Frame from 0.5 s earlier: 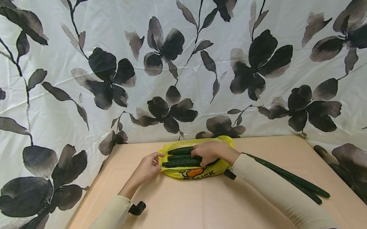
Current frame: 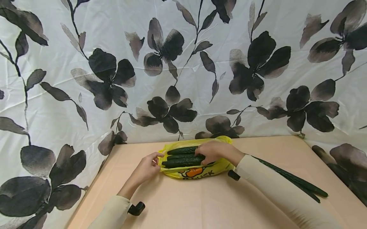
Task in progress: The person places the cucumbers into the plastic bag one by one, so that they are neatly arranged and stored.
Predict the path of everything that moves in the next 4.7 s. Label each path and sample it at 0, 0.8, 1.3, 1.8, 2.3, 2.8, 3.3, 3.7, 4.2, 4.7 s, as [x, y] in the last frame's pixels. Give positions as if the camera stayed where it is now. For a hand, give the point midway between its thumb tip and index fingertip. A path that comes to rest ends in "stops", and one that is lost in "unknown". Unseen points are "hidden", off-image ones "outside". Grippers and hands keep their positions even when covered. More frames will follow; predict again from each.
long dark green cucumber: [286, 174] [286, 174] [286, 174] [286, 174] [286, 174] [286, 174] [285, 174] [284, 173] [283, 171] [279, 166]
right hand: [197, 163] [209, 157] [225, 150] [242, 148] [255, 154] [263, 163] [270, 169] [271, 168] [271, 167] [269, 163]

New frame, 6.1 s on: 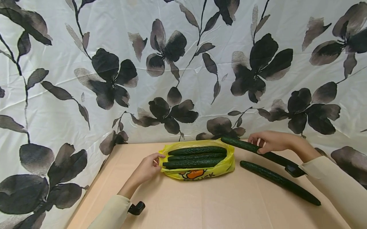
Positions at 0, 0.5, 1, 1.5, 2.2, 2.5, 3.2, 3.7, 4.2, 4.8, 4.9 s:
long dark green cucumber: [262, 151] [247, 144] [236, 142] [225, 142] [209, 138] [202, 135] [196, 142] [196, 150] [196, 153] stops
right hand: [253, 149] [240, 144] [229, 142] [220, 142] [204, 138] [197, 136] [191, 142] [191, 150] [192, 153] [193, 155] [195, 155]

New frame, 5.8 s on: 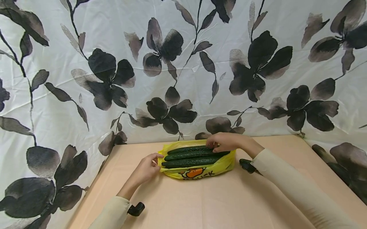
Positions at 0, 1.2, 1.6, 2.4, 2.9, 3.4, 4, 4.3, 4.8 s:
long dark green cucumber: [280, 178] [280, 178] [280, 178] [280, 178] [280, 178] [282, 176] [281, 178] [280, 178] [278, 171]
right hand: [209, 150] [241, 155] [253, 161] [266, 167] [268, 169] [268, 170] [267, 173] [266, 172] [264, 164]

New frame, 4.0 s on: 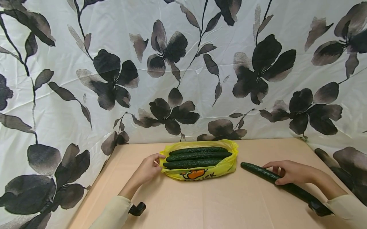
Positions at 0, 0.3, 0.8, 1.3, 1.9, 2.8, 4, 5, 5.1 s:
long dark green cucumber: [282, 183] [282, 182] [279, 174] [276, 163] [268, 150] [240, 142] [209, 139] [201, 148] [201, 148]
right hand: [269, 177] [269, 177] [266, 168] [264, 157] [257, 146] [232, 140] [202, 139] [194, 147] [194, 148]

